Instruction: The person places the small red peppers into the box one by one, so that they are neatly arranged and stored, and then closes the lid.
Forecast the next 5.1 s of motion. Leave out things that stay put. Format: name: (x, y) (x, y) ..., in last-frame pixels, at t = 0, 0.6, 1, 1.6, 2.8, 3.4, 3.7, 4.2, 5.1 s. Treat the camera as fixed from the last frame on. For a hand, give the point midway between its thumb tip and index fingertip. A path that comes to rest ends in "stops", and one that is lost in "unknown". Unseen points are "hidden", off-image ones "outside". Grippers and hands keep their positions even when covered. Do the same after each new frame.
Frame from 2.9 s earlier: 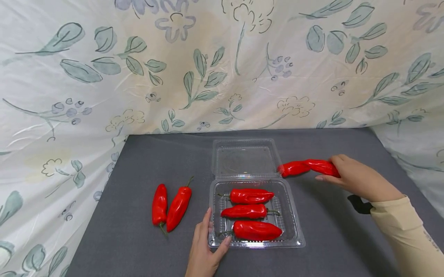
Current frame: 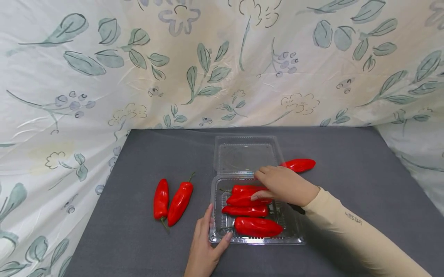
plump red pepper: (298, 165) (298, 165) (298, 165) (298, 166) (297, 163) (298, 163) (298, 163) (298, 163) (310, 158)
right hand: (257, 192) (280, 174) (286, 166) (293, 163) (293, 164) (293, 165) (294, 165) (294, 165) (308, 160)

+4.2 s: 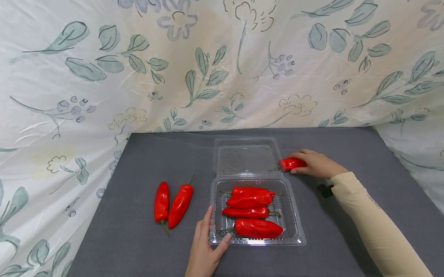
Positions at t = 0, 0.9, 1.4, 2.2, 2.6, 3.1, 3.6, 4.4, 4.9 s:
plump red pepper: (296, 164) (307, 158) (313, 151) (291, 147) (265, 170) (252, 207) (249, 222) (249, 228) (255, 228)
right hand: (293, 166) (307, 160) (313, 154) (289, 152) (264, 175) (254, 214) (250, 229) (247, 233) (275, 206)

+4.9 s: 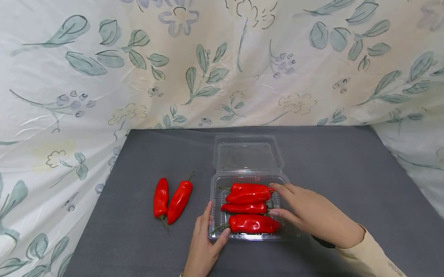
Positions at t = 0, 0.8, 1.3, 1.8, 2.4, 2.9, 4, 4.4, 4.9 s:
clear plastic clamshell box: (252, 192) (265, 175) (264, 171) stops
tapered red pepper: (248, 197) (262, 179) (262, 175) stops
plump red pepper: (254, 224) (267, 203) (268, 198) stops
left hand: (223, 215) (238, 195) (239, 191) (229, 188) (162, 181) (157, 187) (164, 190) (163, 190) (161, 186)
right hand: (273, 202) (307, 191) (294, 186) (289, 188) stops

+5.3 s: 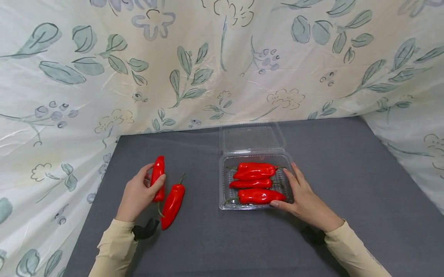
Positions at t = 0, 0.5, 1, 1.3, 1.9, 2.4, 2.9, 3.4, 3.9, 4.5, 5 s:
small red pepper: (158, 178) (194, 153) (234, 142) (257, 150) (258, 162) (256, 163) stops
left hand: (161, 171) (198, 152) (235, 143) (257, 150) (260, 162) (259, 164) (258, 161) (244, 154) (211, 155) (177, 185) (175, 200)

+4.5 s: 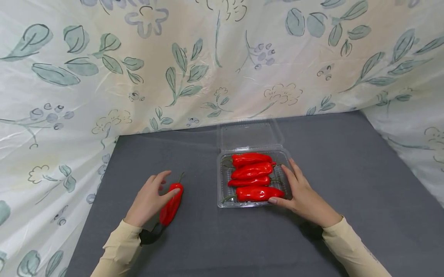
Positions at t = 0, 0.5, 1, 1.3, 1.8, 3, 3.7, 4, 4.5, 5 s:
clear plastic clamshell box: (253, 166) (253, 166) (253, 166) (253, 166) (253, 166) (253, 166) (253, 166) (253, 166) (238, 173) (221, 180)
tapered red pepper: (253, 171) (253, 171) (253, 171) (253, 171) (253, 171) (253, 171) (253, 171) (253, 171) (253, 171) (226, 177)
plump red pepper: (259, 194) (259, 194) (259, 194) (259, 194) (259, 194) (259, 194) (259, 194) (259, 194) (259, 194) (230, 209)
small red pepper: (251, 159) (251, 159) (251, 159) (251, 159) (251, 159) (251, 159) (251, 159) (251, 159) (251, 159) (220, 172)
long red pepper: (172, 204) (172, 205) (172, 205) (173, 204) (175, 188) (245, 157) (255, 176) (254, 175) (248, 177) (221, 191)
left hand: (176, 183) (174, 198) (174, 199) (174, 198) (177, 182) (250, 156) (259, 178) (260, 177) (227, 163) (184, 165)

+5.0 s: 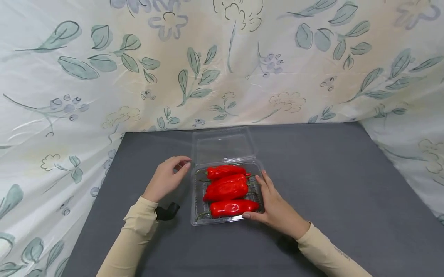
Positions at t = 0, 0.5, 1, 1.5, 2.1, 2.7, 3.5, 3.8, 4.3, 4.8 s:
clear plastic clamshell box: (226, 179) (222, 181) (224, 181) (224, 178) (223, 175) (222, 179) (223, 191) (224, 192) stops
left hand: (192, 163) (182, 156) (190, 148) (189, 141) (182, 135) (177, 141) (174, 186) (181, 204) (187, 213) (188, 214)
right hand: (252, 196) (255, 173) (252, 148) (253, 143) (258, 136) (263, 136) (269, 179) (272, 195) (268, 207) (269, 219)

